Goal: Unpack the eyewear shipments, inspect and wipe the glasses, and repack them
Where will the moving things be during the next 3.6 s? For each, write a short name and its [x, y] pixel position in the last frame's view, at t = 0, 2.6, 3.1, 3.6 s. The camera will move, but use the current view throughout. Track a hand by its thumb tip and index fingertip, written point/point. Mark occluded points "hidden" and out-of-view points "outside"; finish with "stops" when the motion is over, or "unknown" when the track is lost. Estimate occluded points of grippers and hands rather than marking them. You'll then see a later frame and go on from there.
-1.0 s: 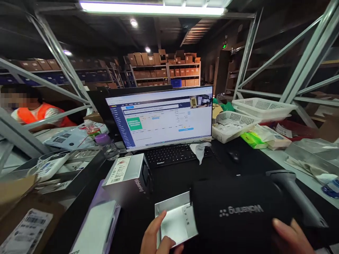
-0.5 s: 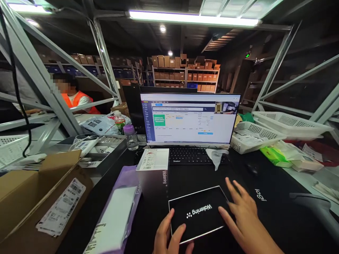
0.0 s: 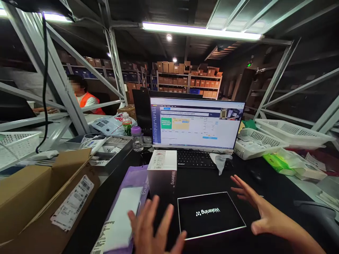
grey Wakening outer box with label: [163, 174] [198, 200] [195, 200] [190, 197]
right hand: [248, 224]/[235, 180] [225, 226]/[234, 187] [314, 214]/[315, 202] unknown

